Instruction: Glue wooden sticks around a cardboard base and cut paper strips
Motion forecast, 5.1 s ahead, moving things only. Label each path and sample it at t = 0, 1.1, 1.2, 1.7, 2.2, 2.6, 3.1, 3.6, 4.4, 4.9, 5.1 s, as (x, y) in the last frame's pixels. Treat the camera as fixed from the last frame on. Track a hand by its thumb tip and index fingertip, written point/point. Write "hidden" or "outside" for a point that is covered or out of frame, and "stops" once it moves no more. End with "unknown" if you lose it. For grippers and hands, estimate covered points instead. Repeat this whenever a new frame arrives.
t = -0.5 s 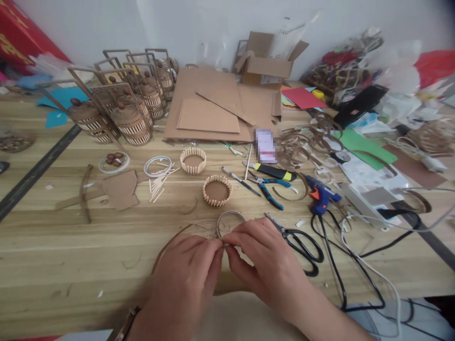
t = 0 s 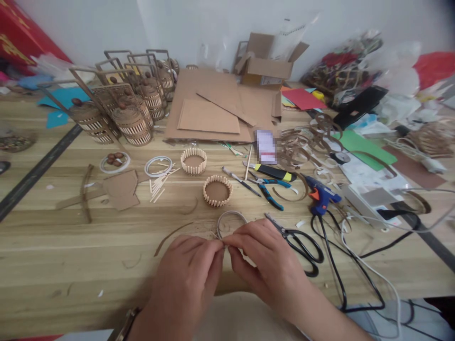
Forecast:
brown paper strip: (206, 235) (222, 216) (220, 216) (221, 214) (225, 211) (228, 211) (244, 213) (247, 220) (240, 230) stops
left hand: (216, 247)/(223, 256) (211, 245)/(214, 254) (211, 242)/(214, 251) (211, 240)/(219, 248) (211, 239)/(219, 245) (214, 239)/(225, 242) (216, 240)/(225, 243) (205, 235)/(209, 238) (207, 238)/(215, 245) stops
right hand: (232, 243)/(222, 247) (295, 189)/(292, 198) (307, 190)/(304, 199) (297, 193)/(287, 191) (240, 223)/(230, 237) (207, 253)/(213, 260) (234, 221)/(239, 237) (236, 229)/(238, 242) (219, 238)/(216, 248) stops

